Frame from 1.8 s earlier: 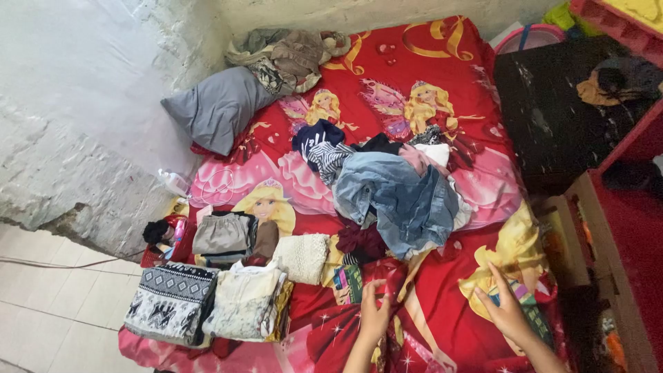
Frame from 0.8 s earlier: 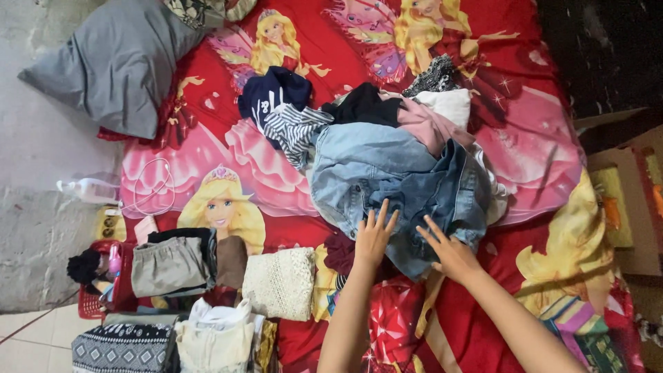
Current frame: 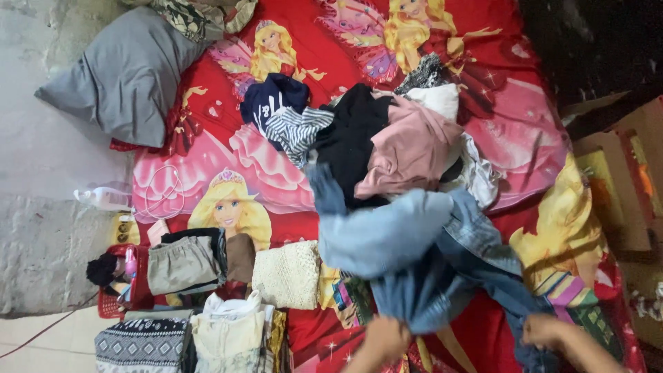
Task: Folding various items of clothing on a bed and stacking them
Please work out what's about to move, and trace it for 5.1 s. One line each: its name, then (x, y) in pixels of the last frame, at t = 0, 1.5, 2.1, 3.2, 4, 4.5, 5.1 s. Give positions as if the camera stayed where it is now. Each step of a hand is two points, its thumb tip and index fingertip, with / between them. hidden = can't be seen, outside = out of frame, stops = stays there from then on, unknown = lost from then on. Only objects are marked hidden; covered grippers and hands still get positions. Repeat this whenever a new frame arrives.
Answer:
blue denim jacket: (425, 259) (450, 254) (450, 261) (457, 272) (429, 240) (442, 212) (422, 170)
left hand: (406, 330)/(401, 333) (390, 269)/(394, 256) (392, 240)/(390, 227) (409, 245)/(410, 242) (326, 204)/(318, 191) (259, 202)/(221, 191) (295, 172)/(267, 155)
right hand: (522, 337)/(526, 338) (528, 260)/(537, 239) (504, 235)/(522, 208) (508, 252)/(509, 253) (553, 216)/(544, 210) (614, 149)/outside outside

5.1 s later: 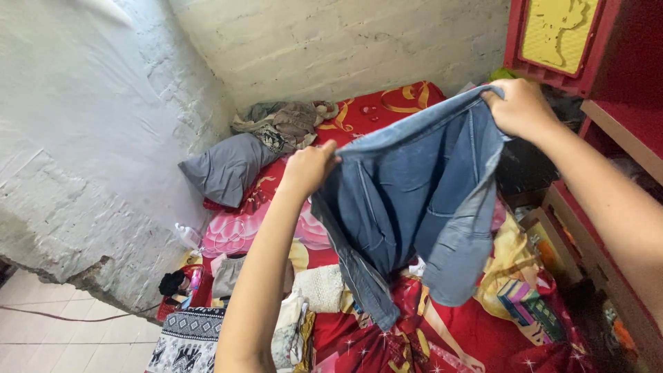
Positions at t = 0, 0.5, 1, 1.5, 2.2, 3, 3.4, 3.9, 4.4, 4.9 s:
blue denim jacket: (409, 197) (405, 212) (408, 203) (432, 185) (460, 324) (424, 324) (420, 319) (430, 328) (432, 330) (426, 326)
left hand: (344, 160)/(331, 153) (313, 147)/(324, 146) (329, 153)/(317, 140) (379, 134)/(377, 128) (349, 343)/(348, 342) (360, 361)/(353, 348) (361, 351)/(356, 351) (365, 346)/(364, 352) (364, 346)/(364, 350) (368, 347)/(365, 342)
right hand: (481, 93)/(482, 89) (458, 130)/(446, 106) (442, 115)/(452, 98) (500, 69)/(508, 55) (354, 263)/(351, 252) (379, 335)/(378, 332) (365, 325)/(368, 318) (375, 343)/(377, 347) (372, 343)/(372, 344) (371, 340)/(370, 341)

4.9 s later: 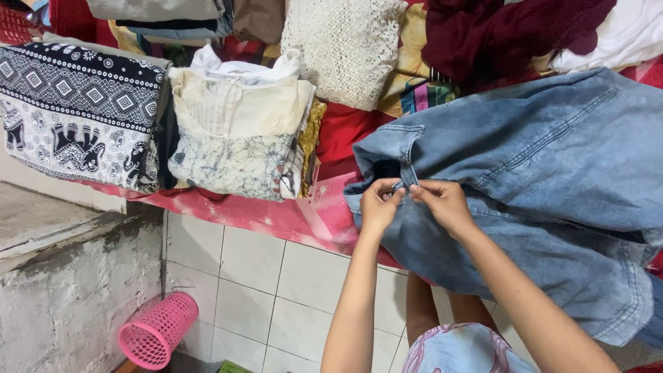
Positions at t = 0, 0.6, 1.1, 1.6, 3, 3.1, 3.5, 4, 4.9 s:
blue denim jacket: (518, 197) (525, 192) (519, 192) (514, 189) (517, 187) (519, 191) (534, 191) (560, 186) (571, 183)
left hand: (402, 190)/(399, 181) (405, 193)/(392, 184) (397, 187)/(384, 180) (401, 182)/(394, 172) (386, 183)/(381, 178) (382, 187)/(375, 176) (433, 214)/(441, 201) (422, 166)/(427, 151) (438, 134)/(445, 112)
right hand: (415, 188)/(409, 185) (408, 196)/(405, 186) (404, 194)/(405, 182) (408, 187)/(413, 177) (408, 182)/(408, 179) (416, 188)/(420, 175) (599, 237)/(619, 233) outside outside

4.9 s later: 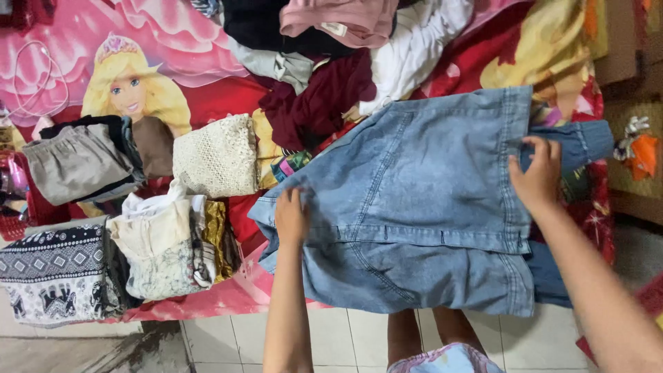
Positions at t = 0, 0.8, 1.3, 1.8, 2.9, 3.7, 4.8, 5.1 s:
blue denim jacket: (414, 207) (407, 192) (407, 222) (412, 229) (402, 226) (398, 228) (393, 225) (387, 225)
left hand: (306, 205)/(302, 189) (275, 179)/(263, 171) (272, 207)/(271, 200) (347, 211)/(341, 190) (437, 221)/(430, 184) (480, 172)/(483, 151) (462, 225)/(486, 210) (434, 224)/(454, 206)
right hand: (513, 158)/(528, 141) (520, 80)/(521, 72) (566, 196)/(559, 188) (509, 233)/(511, 209) (582, 158)/(580, 159) (576, 167)/(583, 147) (522, 223)/(512, 216) (489, 188)/(514, 176)

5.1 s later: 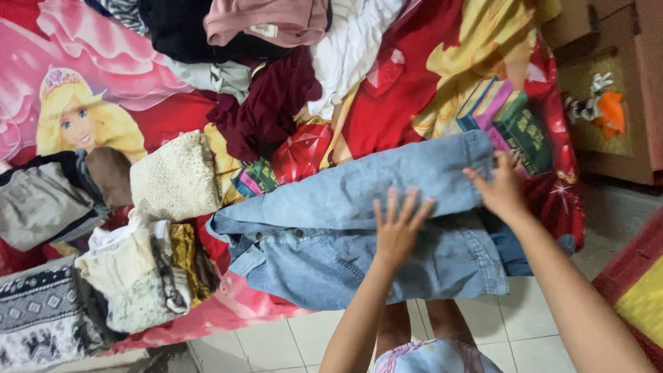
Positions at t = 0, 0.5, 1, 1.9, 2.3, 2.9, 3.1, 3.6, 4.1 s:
blue denim jacket: (368, 226) (380, 222) (395, 220) (381, 205) (380, 210) (367, 214) (364, 209) (375, 212) (379, 220)
left hand: (412, 220)/(430, 199) (354, 239)/(338, 215) (325, 282)/(328, 286) (361, 252)/(349, 236) (462, 233)/(463, 228) (458, 224)/(466, 214) (456, 193)/(444, 181) (360, 241)/(345, 220) (362, 233)/(350, 208)
right hand: (466, 174)/(489, 158) (479, 202)/(492, 181) (481, 273)/(442, 252) (534, 201)/(566, 196) (555, 220)/(589, 204) (472, 206)/(459, 192) (474, 223)/(474, 192) (475, 178)/(503, 153) (438, 194)/(458, 157)

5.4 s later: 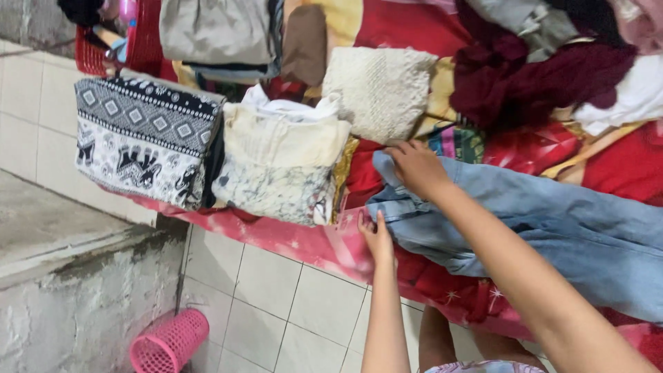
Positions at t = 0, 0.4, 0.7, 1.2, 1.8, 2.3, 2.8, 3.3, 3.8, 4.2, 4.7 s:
blue denim jacket: (528, 233) (523, 226) (530, 230) (538, 228) (546, 224) (619, 244) (662, 260) outside outside (632, 231) (634, 232)
left hand: (380, 212)/(363, 210) (376, 227)/(374, 223) (376, 228)/(374, 226) (374, 220)/(368, 222) (387, 236)/(383, 220) (626, 328)/(619, 301) outside outside (662, 152)/(653, 136) (576, 146)/(549, 150) (616, 163)/(581, 147)
right hand: (395, 169)/(387, 149) (411, 157)/(392, 152) (426, 157)/(404, 158) (419, 153)/(412, 143) (427, 147)/(414, 143) outside/(655, 182) outside outside outside (659, 211)/outside outside

